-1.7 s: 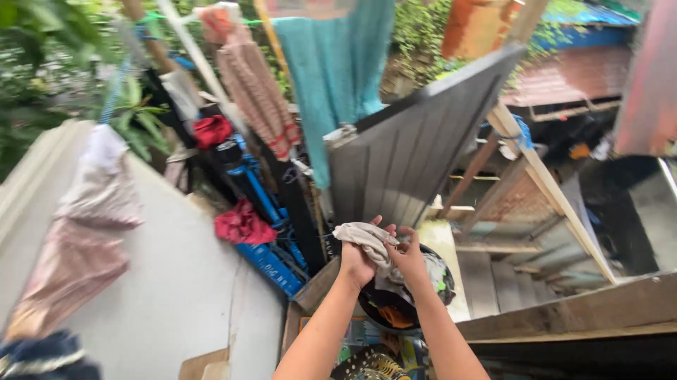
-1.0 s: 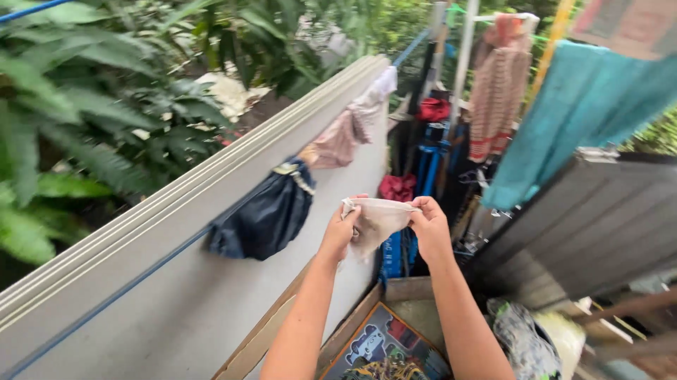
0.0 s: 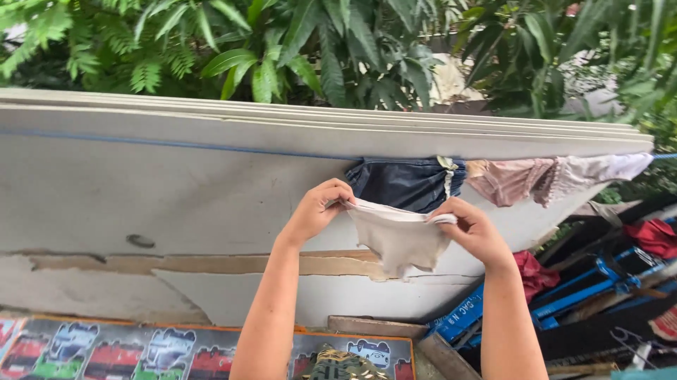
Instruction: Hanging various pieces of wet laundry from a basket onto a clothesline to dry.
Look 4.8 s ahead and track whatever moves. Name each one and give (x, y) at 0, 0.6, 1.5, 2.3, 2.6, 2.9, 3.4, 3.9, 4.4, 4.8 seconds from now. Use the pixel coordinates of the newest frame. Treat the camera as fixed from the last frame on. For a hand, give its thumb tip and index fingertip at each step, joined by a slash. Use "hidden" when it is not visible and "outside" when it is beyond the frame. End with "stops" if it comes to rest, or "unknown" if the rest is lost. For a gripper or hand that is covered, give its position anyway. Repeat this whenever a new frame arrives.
light grey underwear: (399, 237) (354, 227) (334, 162) (323, 166) (325, 182) (325, 194) (325, 185) (329, 181) (319, 180) (319, 180)
left hand: (350, 205)/(352, 207) (277, 209)/(279, 204) (249, 143)/(256, 142) (262, 158)/(248, 145) (261, 166)/(258, 145) (258, 169)/(266, 173) (271, 166)/(271, 166) (270, 159)/(273, 149) (393, 246)/(406, 236) outside
right hand: (436, 225)/(430, 220) (397, 200)/(408, 201) (374, 136)/(367, 136) (352, 150)/(340, 146) (350, 174)/(350, 148) (349, 166)/(352, 163) (353, 170)/(353, 168) (354, 165)/(351, 155) (433, 280)/(433, 270) outside

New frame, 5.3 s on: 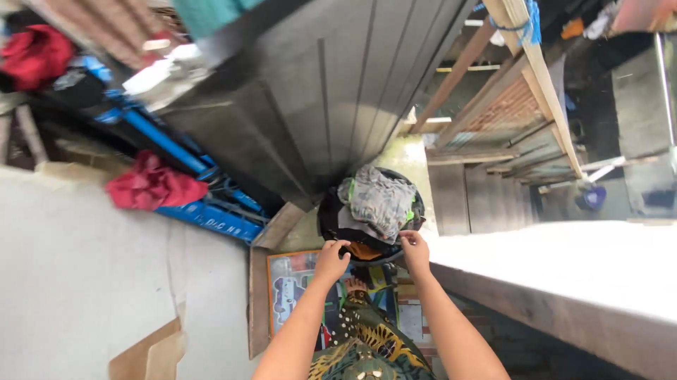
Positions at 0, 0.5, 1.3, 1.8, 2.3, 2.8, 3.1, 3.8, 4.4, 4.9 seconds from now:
grey camouflage shorts: (379, 202) (383, 196) (389, 190) (394, 193) (344, 251) outside outside outside outside outside
left hand: (349, 253)/(349, 244) (366, 215)/(365, 213) (371, 200)/(370, 199) (363, 188)/(364, 183) (304, 270)/(294, 263) outside outside outside outside outside
right hand: (403, 239)/(400, 233) (394, 225)/(402, 231) (407, 208)/(410, 209) (420, 195)/(441, 197) (385, 246)/(382, 232) outside outside outside outside outside

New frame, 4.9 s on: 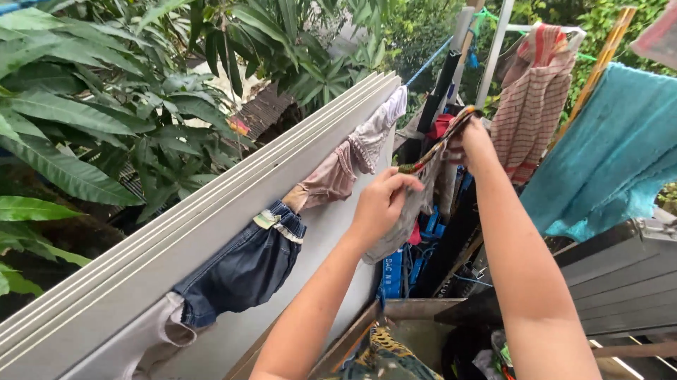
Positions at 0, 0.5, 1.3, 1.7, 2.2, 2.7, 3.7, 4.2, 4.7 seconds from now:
grey camouflage shorts: (421, 185) (450, 73) (429, 56) (435, 57) (435, 58) (431, 65) (423, 90) (426, 91) (422, 87)
left hand: (402, 189)/(419, 191) (433, 105)/(447, 85) (428, 51)/(435, 15) (420, 54)/(433, 13) (412, 56)/(430, 30) (402, 66)/(424, 29) (399, 83)/(408, 84) (404, 83)/(411, 85) (454, 89)/(454, 68)
right hand: (463, 118)/(450, 118) (457, 45)/(448, 53) outside/(444, 6) (473, 0)/(467, 28) (472, 21)/(482, 11) (489, 10)/(488, 1) (471, 21)/(465, 18) (476, 11)/(470, 13) (515, 26)/(511, 23)

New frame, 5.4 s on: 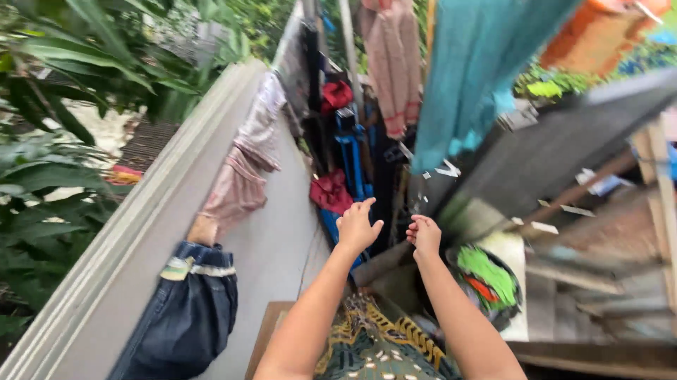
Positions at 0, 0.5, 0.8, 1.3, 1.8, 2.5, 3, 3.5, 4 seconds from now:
bright green garment: (487, 272) (487, 272) (487, 272) (487, 272) (489, 268) (505, 258) (501, 238) (410, 304) outside
left hand: (380, 223)/(373, 200) (465, 289)/(457, 264) (490, 298)/(480, 286) (473, 275)/(471, 274) (473, 266)/(468, 264) (517, 253)/(512, 239) (494, 240)/(481, 233) (422, 362)/(403, 336) outside
right hand: (417, 221)/(413, 217) (530, 332)/(527, 328) (542, 334)/(538, 329) (505, 288)/(504, 283) (486, 279)/(484, 271) (519, 259)/(517, 250) (542, 226)/(534, 221) (444, 285)/(435, 288) outside

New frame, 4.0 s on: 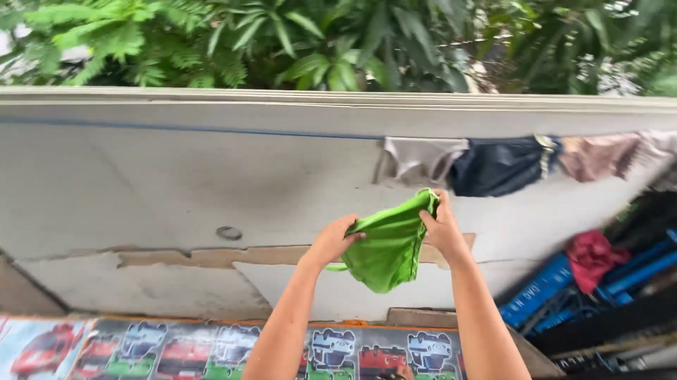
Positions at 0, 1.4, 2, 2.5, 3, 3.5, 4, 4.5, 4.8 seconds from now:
bright green garment: (387, 245) (351, 151) (348, 175) (353, 169) (355, 173) (353, 169) (353, 163) stops
left hand: (363, 236)/(362, 229) (306, 133)/(315, 123) (307, 146)/(308, 152) (298, 149)/(306, 144) (316, 153)/(312, 148) (313, 148)/(314, 145) (328, 155)/(329, 133) (465, 267)/(480, 241) (553, 362)/(581, 343)
right hand: (425, 210)/(428, 197) (392, 114)/(387, 106) (367, 154)/(367, 149) (369, 147)/(368, 144) (371, 153)/(371, 150) (377, 150)/(371, 145) (395, 178)/(398, 162) (527, 334)/(526, 329) outside

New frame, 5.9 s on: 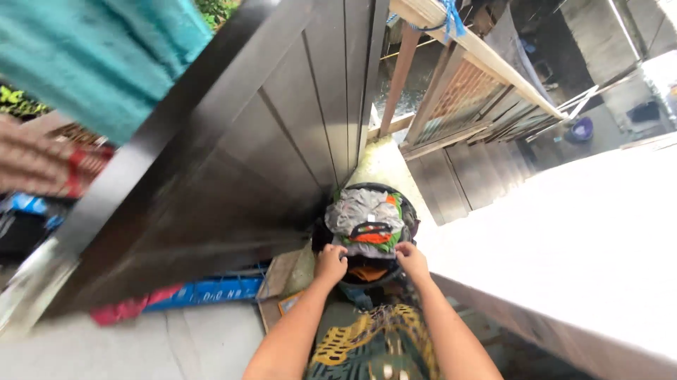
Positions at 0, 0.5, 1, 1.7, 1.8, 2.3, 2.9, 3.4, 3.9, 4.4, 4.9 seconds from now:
grey camouflage T-shirt: (362, 211) (358, 205) (363, 198) (366, 214) (365, 219) (302, 282) outside outside outside outside outside
left hand: (344, 258)/(345, 253) (353, 226)/(351, 218) (351, 204)/(350, 204) (331, 216)/(332, 206) (323, 235)/(320, 225) outside outside outside outside unknown
right hand: (397, 252)/(395, 247) (386, 226)/(386, 210) (387, 216)/(391, 213) (389, 182)/(394, 182) (384, 193)/(391, 192) (330, 299)/(321, 266) outside outside outside outside outside

